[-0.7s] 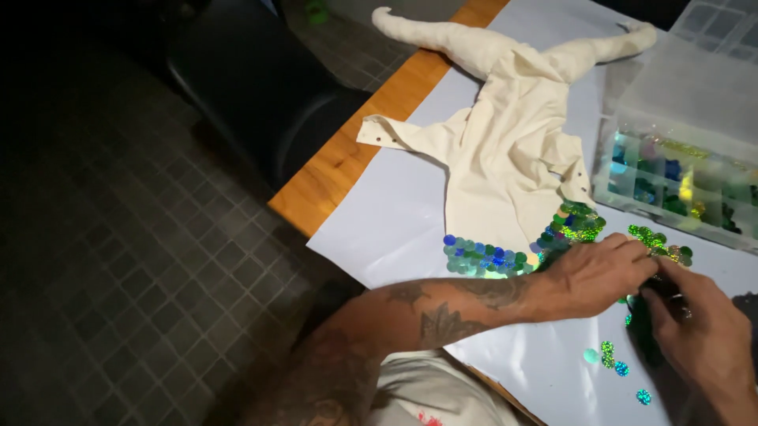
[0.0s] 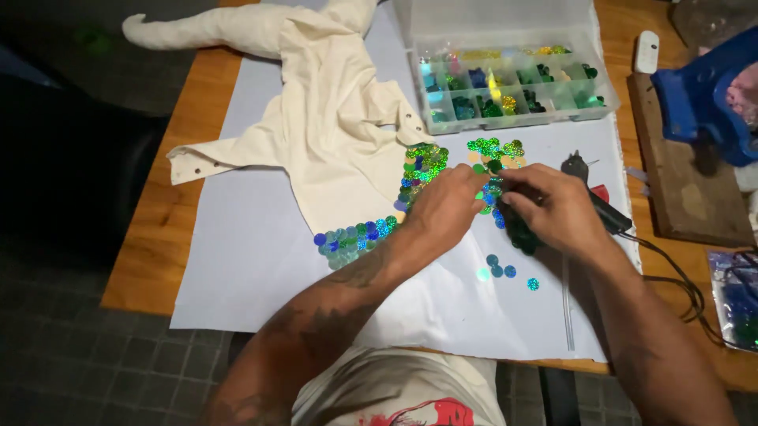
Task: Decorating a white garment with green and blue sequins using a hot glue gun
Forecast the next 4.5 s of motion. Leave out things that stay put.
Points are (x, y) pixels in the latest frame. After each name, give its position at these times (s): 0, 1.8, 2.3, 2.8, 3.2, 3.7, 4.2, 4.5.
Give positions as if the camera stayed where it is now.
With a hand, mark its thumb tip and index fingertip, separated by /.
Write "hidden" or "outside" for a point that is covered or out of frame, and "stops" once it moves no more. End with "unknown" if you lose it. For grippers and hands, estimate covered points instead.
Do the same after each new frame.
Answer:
black hot glue gun: (592, 198) hidden (429, 205) (449, 212) (431, 203) (427, 198) (457, 199) (455, 199)
long translucent glue stick: (567, 303) (554, 217) (489, 261) (545, 285) (558, 264) (546, 251) (537, 247) (537, 247)
left hand: (482, 202)/(486, 181) (535, 280)/(554, 254) (440, 253)/(473, 248) (458, 245)/(489, 230) (458, 221)/(482, 200) (448, 202)/(466, 194) (437, 204)/(456, 188) (440, 199)/(455, 186)

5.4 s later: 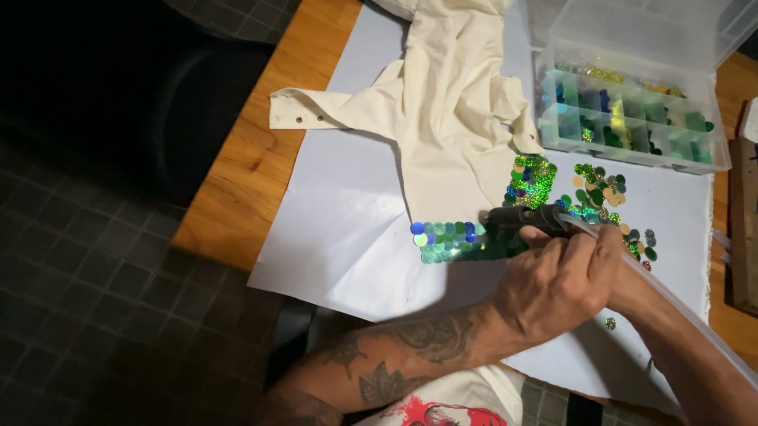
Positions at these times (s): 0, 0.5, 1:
black hot glue gun: (532, 219) (527, 217) (557, 225)
long translucent glue stick: (666, 296) (671, 299) (701, 320)
left hand: (594, 236)/(606, 227) (587, 239)/(604, 232) (629, 255)/(635, 242)
right hand: (526, 226)/(529, 223) (520, 225)/(522, 224) (564, 238)/(569, 241)

